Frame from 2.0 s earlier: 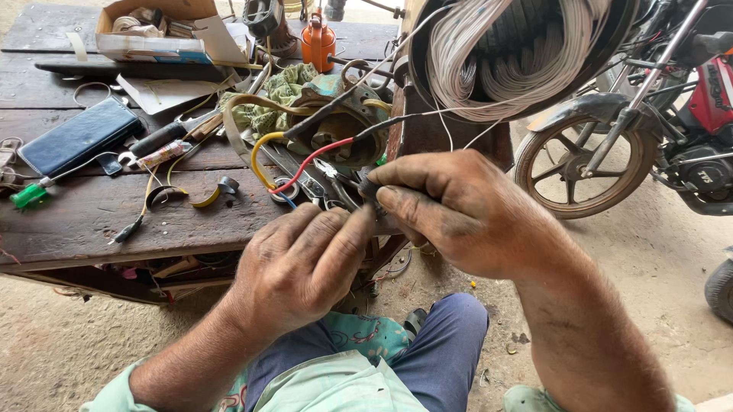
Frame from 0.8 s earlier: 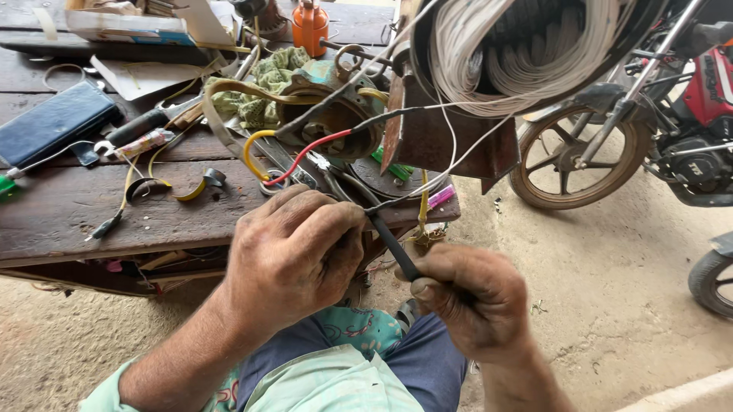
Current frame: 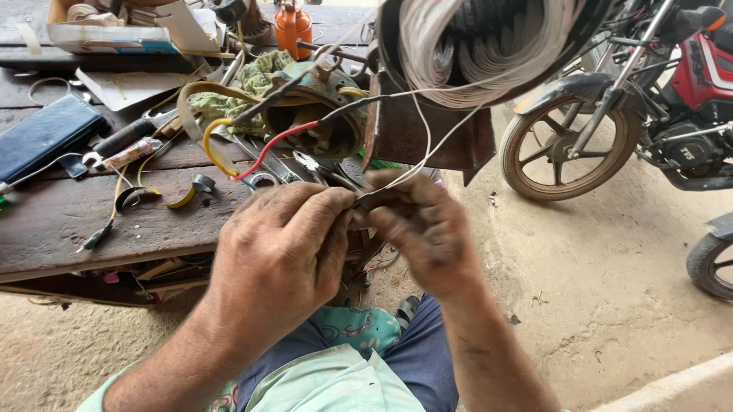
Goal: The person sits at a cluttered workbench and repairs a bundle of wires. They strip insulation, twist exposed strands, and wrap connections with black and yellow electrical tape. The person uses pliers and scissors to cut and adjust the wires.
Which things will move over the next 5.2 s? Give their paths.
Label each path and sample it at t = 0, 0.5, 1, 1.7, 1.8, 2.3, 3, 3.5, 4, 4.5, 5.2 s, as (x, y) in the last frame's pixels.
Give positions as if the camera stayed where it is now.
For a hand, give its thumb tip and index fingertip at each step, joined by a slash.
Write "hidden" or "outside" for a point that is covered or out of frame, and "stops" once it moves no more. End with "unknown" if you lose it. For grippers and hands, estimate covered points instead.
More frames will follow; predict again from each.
wire bundle with taped splice: (362, 199) (360, 204) (354, 197) (371, 204) (367, 205) (399, 178) (377, 204) (373, 202) (381, 203) stops
strip of black electrical tape: (371, 204) (362, 219) (347, 177) (362, 216) (364, 213) (352, 196) (371, 213) (404, 229) (392, 221) (382, 215) (338, 169)
left hand: (348, 216)/(348, 191) (350, 225)/(343, 194) (347, 229)/(344, 200) (357, 237)/(353, 203) (358, 236)/(355, 204) (352, 233)/(351, 212) (363, 225)/(363, 199) (357, 225)/(349, 219) (374, 224)/(367, 202) (370, 228)/(365, 200) (376, 230)/(369, 191)
right hand: (378, 217)/(376, 190) (380, 244)/(364, 237) (375, 194)/(363, 181) (382, 235)/(366, 195) (373, 231)/(358, 211) (377, 212)/(361, 205) (390, 223)/(374, 188) (450, 257)/(430, 242) (449, 165)/(419, 176) (396, 234)/(376, 224) (388, 185)/(375, 178)

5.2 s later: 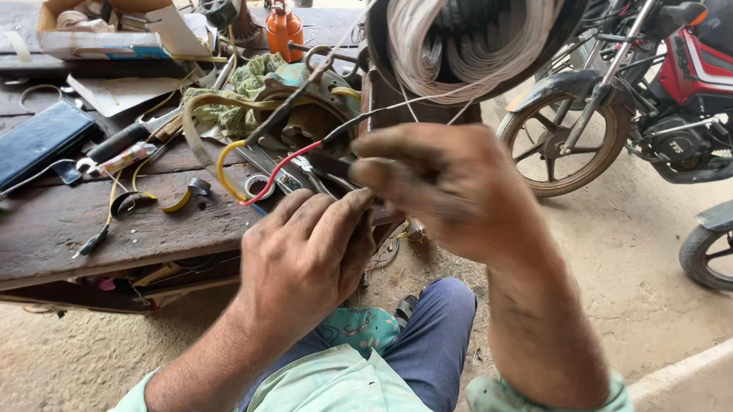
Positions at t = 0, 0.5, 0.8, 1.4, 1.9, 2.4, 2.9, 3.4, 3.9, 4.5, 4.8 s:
wire bundle with taped splice: (373, 195) (382, 194) (374, 193) (386, 189) (384, 193) (385, 197) (390, 190) (406, 184) (408, 195) (406, 205) (400, 191)
strip of black electrical tape: (332, 166) (376, 207) (402, 215) (395, 210) (390, 207) (349, 168) (392, 232) hidden hidden (457, 248) (403, 155)
left hand: (371, 225)/(363, 186) (369, 221)/(367, 192) (366, 214)/(354, 200) (373, 219)/(371, 188) (374, 215)/(374, 190) (383, 224)/(378, 202) (380, 215)/(373, 189) (393, 210)/(387, 182) (398, 217)/(394, 199) (390, 223)/(385, 207) (391, 205)/(377, 200)
right hand: (381, 180)/(369, 174) (384, 227)/(369, 192) (436, 246)/(424, 229) (410, 167)/(392, 158) (404, 224)/(390, 213) (369, 179)/(376, 176) (427, 167)/(425, 154) (433, 171)/(446, 157) (399, 159)/(420, 132) (462, 223)/(463, 202) (422, 154)/(418, 146)

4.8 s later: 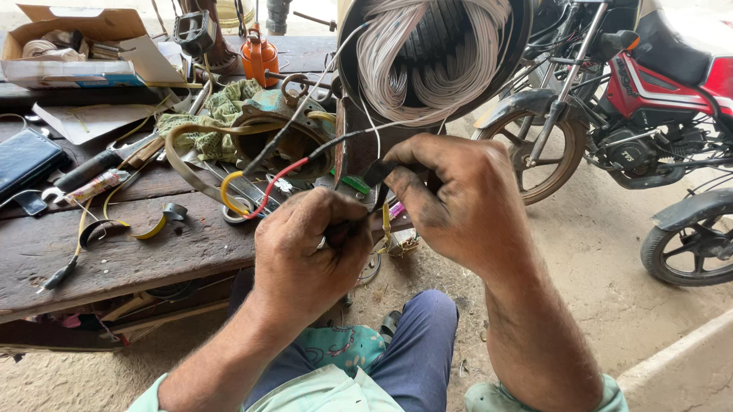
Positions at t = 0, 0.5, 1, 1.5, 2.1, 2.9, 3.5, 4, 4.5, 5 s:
wire bundle with taped splice: (377, 207) (379, 210) (378, 215) (379, 222) (370, 222) (363, 198) (364, 210) (356, 197) (365, 206) (348, 210)
strip of black electrical tape: (378, 174) (385, 210) (381, 215) (380, 225) hidden hidden (381, 255) (337, 189) (379, 235) (356, 211)
left hand: (369, 221)/(356, 217) (369, 242)/(364, 226) (366, 249)/(363, 225) (375, 242)/(370, 232) (370, 243)/(363, 230) (354, 219)/(346, 201) (349, 219)/(352, 213) (348, 219)/(356, 199) (366, 225)/(369, 217) (366, 227)/(372, 214)
right hand: (395, 172)/(391, 165) (416, 208)/(427, 195) (375, 237)/(375, 194) (356, 231)/(351, 216) (356, 206)/(364, 204) (390, 191)/(373, 182) (365, 234)/(365, 226) (356, 172)/(349, 173) (386, 199)/(376, 181) (370, 206)/(363, 194)

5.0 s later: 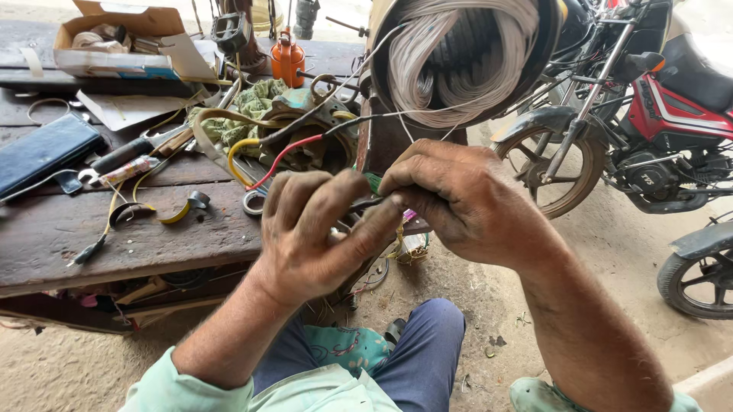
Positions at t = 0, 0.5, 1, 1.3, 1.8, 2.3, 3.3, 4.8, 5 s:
wire bundle with taped splice: (369, 203) (371, 194) (375, 207) (374, 205) (370, 206) (366, 207) (362, 219) (352, 224) (353, 217)
strip of black electrical tape: (378, 203) (357, 159) (354, 162) (353, 163) (354, 169) (355, 174) (362, 222) (355, 229) (359, 243)
left hand: (386, 219)/(394, 205) (368, 170)/(367, 171) (376, 223)/(384, 203) (356, 181)/(356, 180) (361, 200)/(361, 180) (353, 183)/(347, 176) (359, 236)/(360, 224) (356, 258)/(363, 240) (363, 287)/(370, 273)
right hand: (391, 200)/(385, 188) (386, 215)/(374, 188) (393, 208)/(382, 190) (378, 217)/(378, 187) (387, 210)/(375, 196) (374, 221)/(373, 196) (370, 222)/(369, 200) (367, 224)/(358, 209) (363, 214)/(358, 201)

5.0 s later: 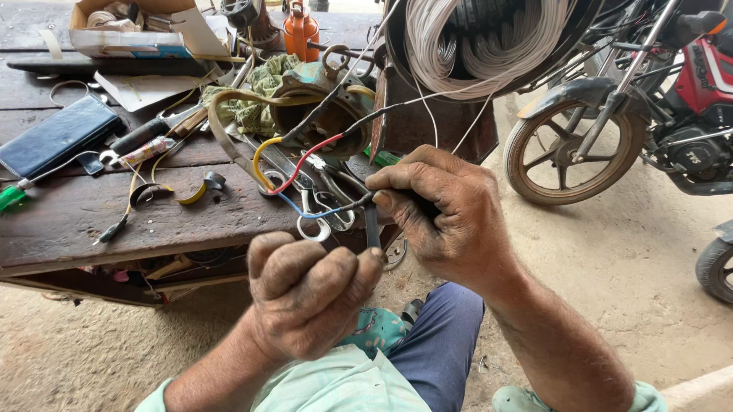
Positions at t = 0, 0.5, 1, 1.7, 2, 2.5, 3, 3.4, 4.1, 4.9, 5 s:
wire bundle with taped splice: (365, 199) (360, 207) (365, 216) (359, 212) (349, 210) (359, 219) (353, 220) (350, 206) (368, 207) (384, 197) (384, 197)
strip of black electrical tape: (372, 227) (355, 194) (361, 222) (349, 195) (347, 200) (355, 224) (353, 226) (350, 206) (368, 207) (392, 195) (392, 195)
left hand: (377, 273)/(383, 259) (351, 175)/(344, 166) (339, 198)/(352, 182) (334, 184)/(322, 173) (342, 182)/(344, 181) (336, 215)/(341, 204) (341, 226)/(331, 218) (324, 228)/(338, 196) (349, 223)/(345, 198) (268, 200)/(265, 185) (259, 203)/(264, 192)
right hand: (376, 196)/(371, 182) (370, 217)/(366, 191) (378, 217)/(365, 204) (367, 217)/(372, 198) (364, 218)/(352, 193) (371, 223)/(361, 208) (365, 219)/(364, 209) (365, 218)/(361, 204) (402, 208)/(397, 185) (314, 356)/(316, 332) (312, 337)/(317, 315)

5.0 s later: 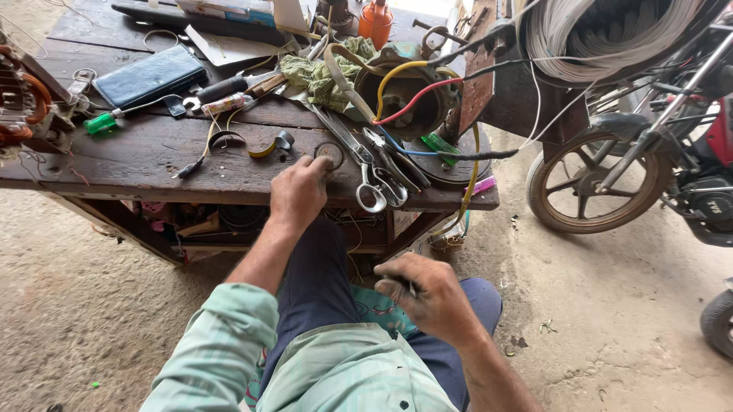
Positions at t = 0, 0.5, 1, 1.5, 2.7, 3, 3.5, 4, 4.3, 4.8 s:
wire bundle with taped splice: (486, 156) (486, 156) (486, 156) (486, 156) (469, 161) (473, 163) (467, 169) (470, 169) (475, 172) (458, 172)
strip of black electrical tape: (495, 154) (495, 154) (495, 154) (495, 154) (482, 157) (484, 160) (477, 166) (480, 166) (483, 169) (472, 167)
roll of black electrical tape: (329, 156) (354, 195) (352, 211) (346, 235) (419, 207) (422, 221) (420, 222) (432, 165) (433, 177) (436, 199)
left hand: (325, 166)/(331, 157) (344, 227)/(341, 198) (327, 218)/(329, 192) (323, 232)/(321, 218) (421, 182)/(437, 152) (415, 187)/(441, 157) (432, 180)/(430, 167) (406, 195)/(410, 180) (408, 199)/(416, 178) (398, 190)/(404, 174)
right hand: (375, 287)/(378, 270) (368, 191)/(368, 175) (367, 203)/(363, 190) (351, 220)/(346, 206) (432, 193)/(429, 168) (432, 221)/(433, 184) (435, 217)/(436, 193) (431, 191)/(440, 174) (434, 144)/(424, 141) (442, 184)/(425, 172)

